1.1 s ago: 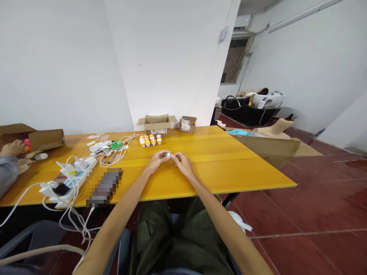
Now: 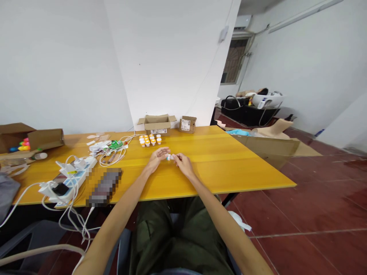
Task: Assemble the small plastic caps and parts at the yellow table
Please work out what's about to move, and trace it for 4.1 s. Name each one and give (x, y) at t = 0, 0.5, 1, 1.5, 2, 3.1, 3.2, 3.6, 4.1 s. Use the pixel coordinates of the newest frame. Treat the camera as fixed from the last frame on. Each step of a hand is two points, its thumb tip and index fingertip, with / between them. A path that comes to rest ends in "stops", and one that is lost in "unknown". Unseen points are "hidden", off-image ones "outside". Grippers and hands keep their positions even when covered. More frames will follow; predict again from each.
left hand: (169, 155)/(169, 149) (171, 155)/(171, 155) (171, 155)/(169, 153) (171, 156)/(170, 150) (172, 158)/(168, 152) (174, 163)/(171, 157) stops
right hand: (171, 154)/(173, 161) (172, 154)/(174, 159) (172, 154)/(174, 158) (166, 162)/(168, 162) (171, 155)/(170, 156) stops

